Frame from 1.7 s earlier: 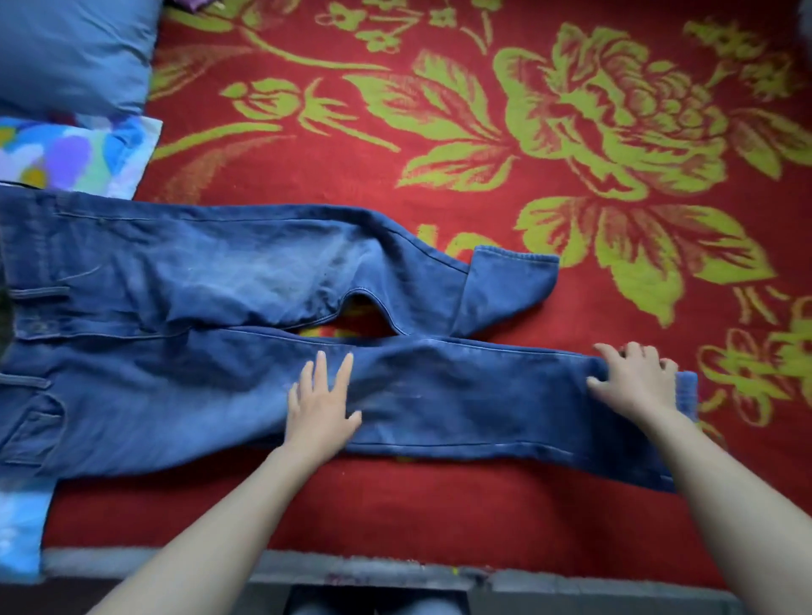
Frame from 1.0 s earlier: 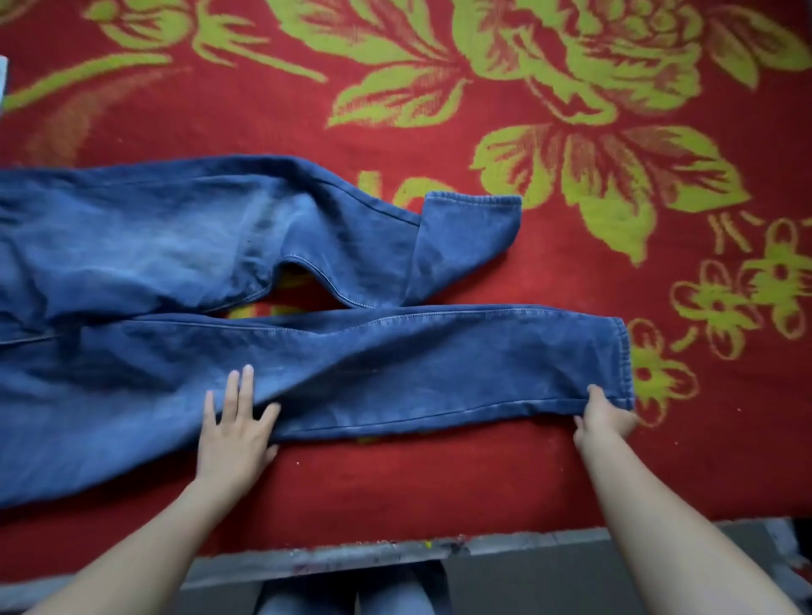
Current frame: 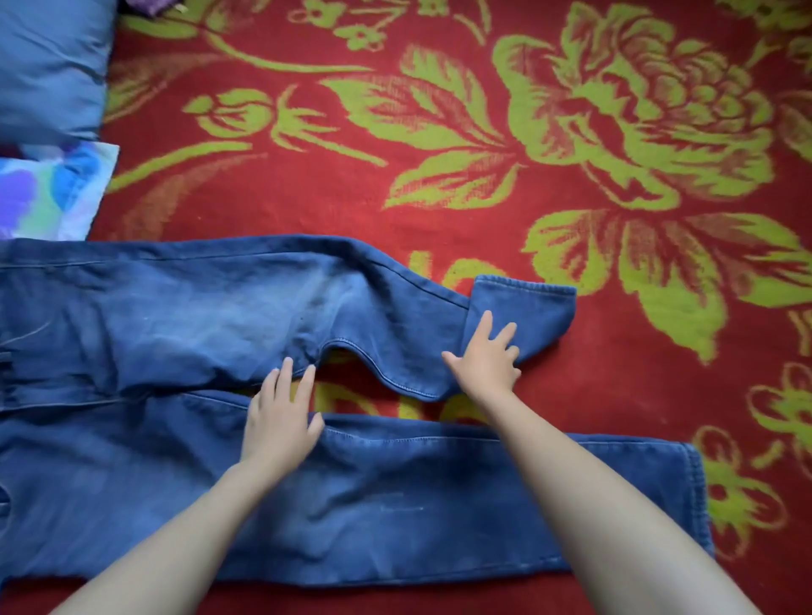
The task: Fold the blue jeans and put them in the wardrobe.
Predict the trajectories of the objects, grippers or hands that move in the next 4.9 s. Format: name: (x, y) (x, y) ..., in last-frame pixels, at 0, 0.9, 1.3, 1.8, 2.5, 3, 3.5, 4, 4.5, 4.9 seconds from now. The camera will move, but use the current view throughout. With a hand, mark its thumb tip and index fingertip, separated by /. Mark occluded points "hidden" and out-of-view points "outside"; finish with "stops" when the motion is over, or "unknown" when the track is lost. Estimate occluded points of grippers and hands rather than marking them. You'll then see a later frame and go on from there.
blue jeans: (254, 406) (285, 374) (291, 379) (304, 378) (266, 441) (291, 505) (296, 508) (313, 512) (353, 503) (343, 507)
left hand: (318, 411)/(305, 362) (299, 358)/(303, 324) (251, 310)/(263, 264) (246, 298)/(233, 266) (167, 465)/(166, 458) outside/(154, 603) outside/(250, 611) (295, 608)/(276, 570) (338, 540)/(327, 484) (262, 528)/(255, 501)
right hand: (446, 352)/(491, 311) (562, 329)/(596, 297) (477, 307)/(468, 258) (469, 306)/(466, 248) (526, 420)/(520, 424) (504, 564)/(495, 554) (628, 535)/(621, 523) (666, 539)/(700, 541) (746, 525)/(775, 533) (503, 475)/(521, 435)

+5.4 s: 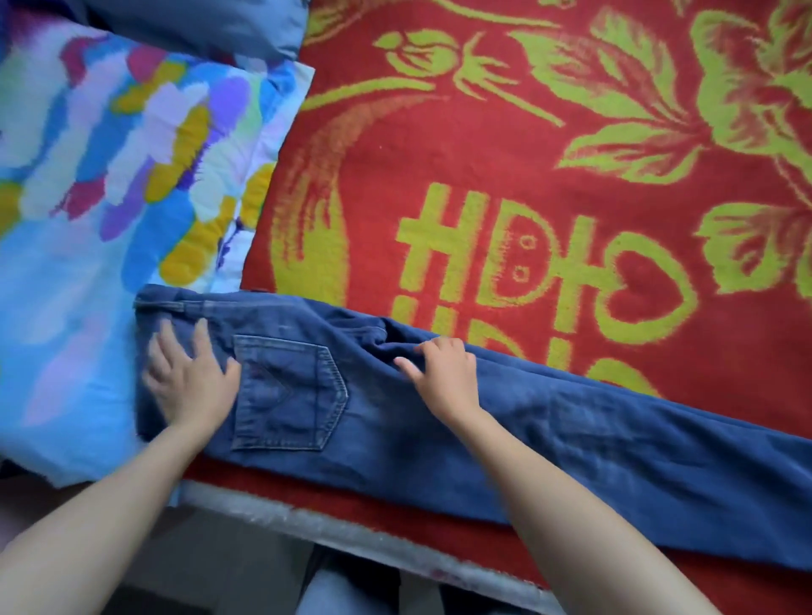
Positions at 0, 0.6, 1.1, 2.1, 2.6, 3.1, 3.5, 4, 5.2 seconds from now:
blue jeans: (431, 425) (369, 364) (397, 382) (515, 426) (530, 423) (511, 421) (516, 430) (431, 410) (337, 373)
left hand: (228, 367)/(196, 329) (157, 289)/(141, 287) (227, 352)/(235, 302) (602, 464)/(605, 419) (601, 460)/(589, 427) (568, 458)/(549, 427) (558, 368)/(593, 408) (566, 485)/(565, 422) (359, 486)/(325, 431)
right hand: (398, 356)/(418, 356) (383, 271)/(396, 277) (316, 348)/(333, 312) outside outside outside (619, 514)/(614, 442) (628, 510)/(653, 466) (427, 447)/(429, 439)

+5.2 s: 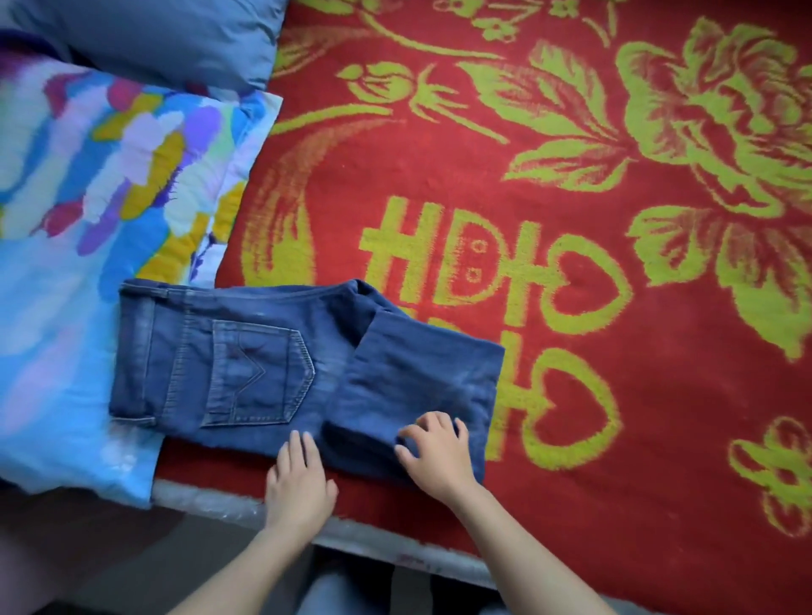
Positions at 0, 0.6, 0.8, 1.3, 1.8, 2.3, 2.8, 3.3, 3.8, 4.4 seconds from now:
blue jeans: (311, 374) (300, 376) (247, 360) (223, 358) (239, 355) (226, 336) outside outside outside outside
left hand: (334, 480)/(301, 429) (348, 459)/(348, 396) (322, 464)/(316, 424) (171, 461)/(187, 412) (208, 432)/(222, 387) (215, 424)/(218, 369) outside unknown
right hand: (396, 439)/(399, 433) (441, 412)/(453, 404) (277, 374)/(312, 328) (256, 513)/(275, 443) (292, 459)/(274, 429) (276, 391)/(263, 342) outside outside outside outside

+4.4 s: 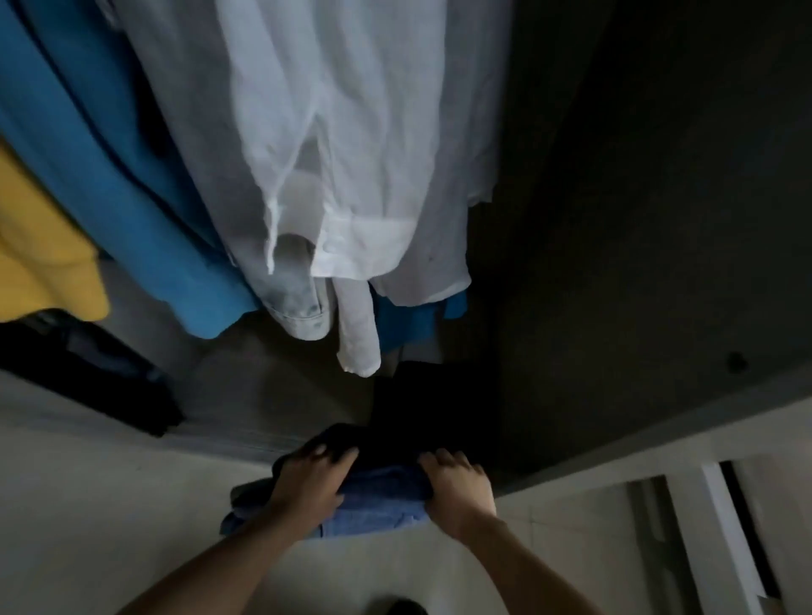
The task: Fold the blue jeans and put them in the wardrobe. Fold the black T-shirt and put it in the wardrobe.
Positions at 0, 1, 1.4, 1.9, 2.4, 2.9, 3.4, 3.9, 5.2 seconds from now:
blue jeans: (368, 488) (425, 424) (425, 424) hidden hidden hidden hidden hidden hidden
left hand: (347, 483)/(359, 433) (322, 511)/(325, 447) outside unknown
right hand: (431, 488)/(419, 449) (464, 505)/(462, 452) (234, 537)/(199, 441) unknown

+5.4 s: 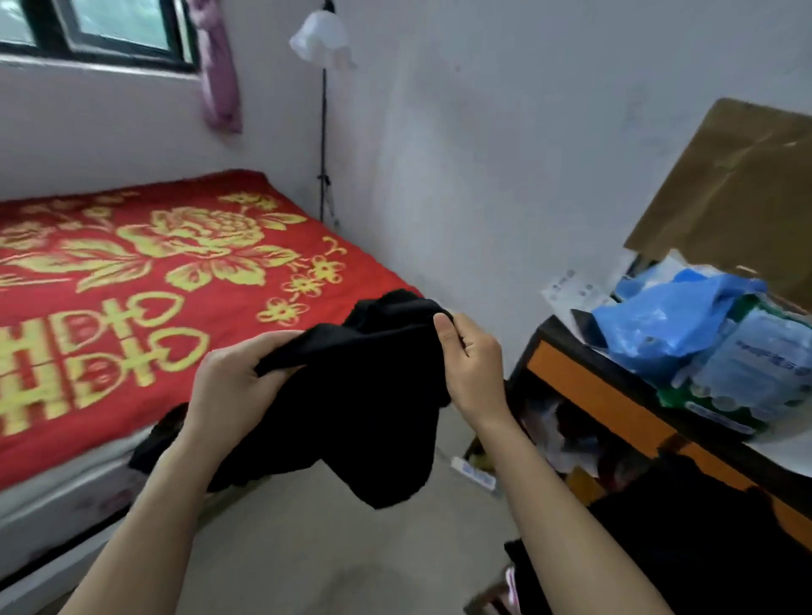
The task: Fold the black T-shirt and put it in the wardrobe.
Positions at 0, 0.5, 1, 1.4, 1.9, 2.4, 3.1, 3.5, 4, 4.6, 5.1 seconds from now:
black T-shirt: (349, 399) (187, 417) (216, 329) (186, 324) (116, 262) (109, 264) (125, 251) (85, 243) (60, 227) (86, 225) (121, 224)
left hand: (295, 366)/(315, 328) (80, 418)/(85, 406) (86, 295)/(98, 289) (83, 222)/(94, 216) (26, 158)/(41, 160) outside (75, 210)/(56, 181) (36, 141)/(42, 142) (15, 113)/(12, 124) (57, 213)/(59, 206) outside
right hand: (436, 315)/(423, 336) (231, 282)/(222, 304) (271, 227)/(260, 242) (239, 202)/(227, 217) (143, 199)/(158, 197) (92, 214)/(100, 221) (60, 164)/(61, 178) (87, 164)/(87, 173) (81, 150)/(72, 150) (44, 87)/(28, 82) (146, 112)/(149, 119)

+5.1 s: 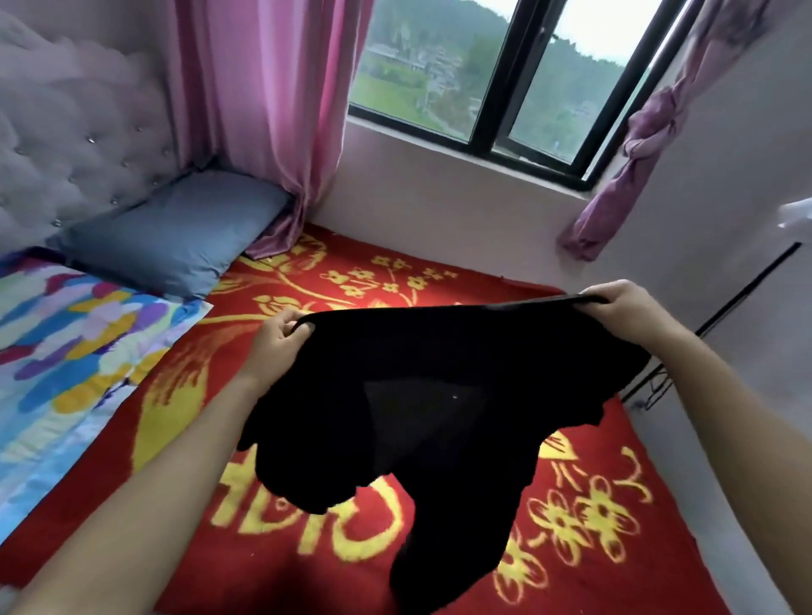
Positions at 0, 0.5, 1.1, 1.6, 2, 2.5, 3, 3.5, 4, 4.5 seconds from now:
black T-shirt: (431, 412) (406, 409) (388, 393) (347, 415) (334, 457) (348, 503) (380, 484) (439, 481) (431, 507) outside
left hand: (311, 326)/(315, 329) (434, 373)/(421, 282) (421, 281)/(425, 256) (350, 321)/(351, 283) (244, 339)/(259, 320) (211, 464)/(233, 448) (366, 477)/(365, 439) (387, 466)/(383, 464) (326, 332)/(338, 324) (262, 404)/(265, 386)
right hand: (574, 306)/(570, 313) (436, 302)/(441, 307) (398, 406)/(400, 402) (378, 446)/(361, 422) (443, 489)/(437, 492) (468, 463)/(471, 468) (459, 418)/(466, 416) (499, 371)/(515, 378) (701, 475)/(701, 414) (687, 529)/(676, 567)

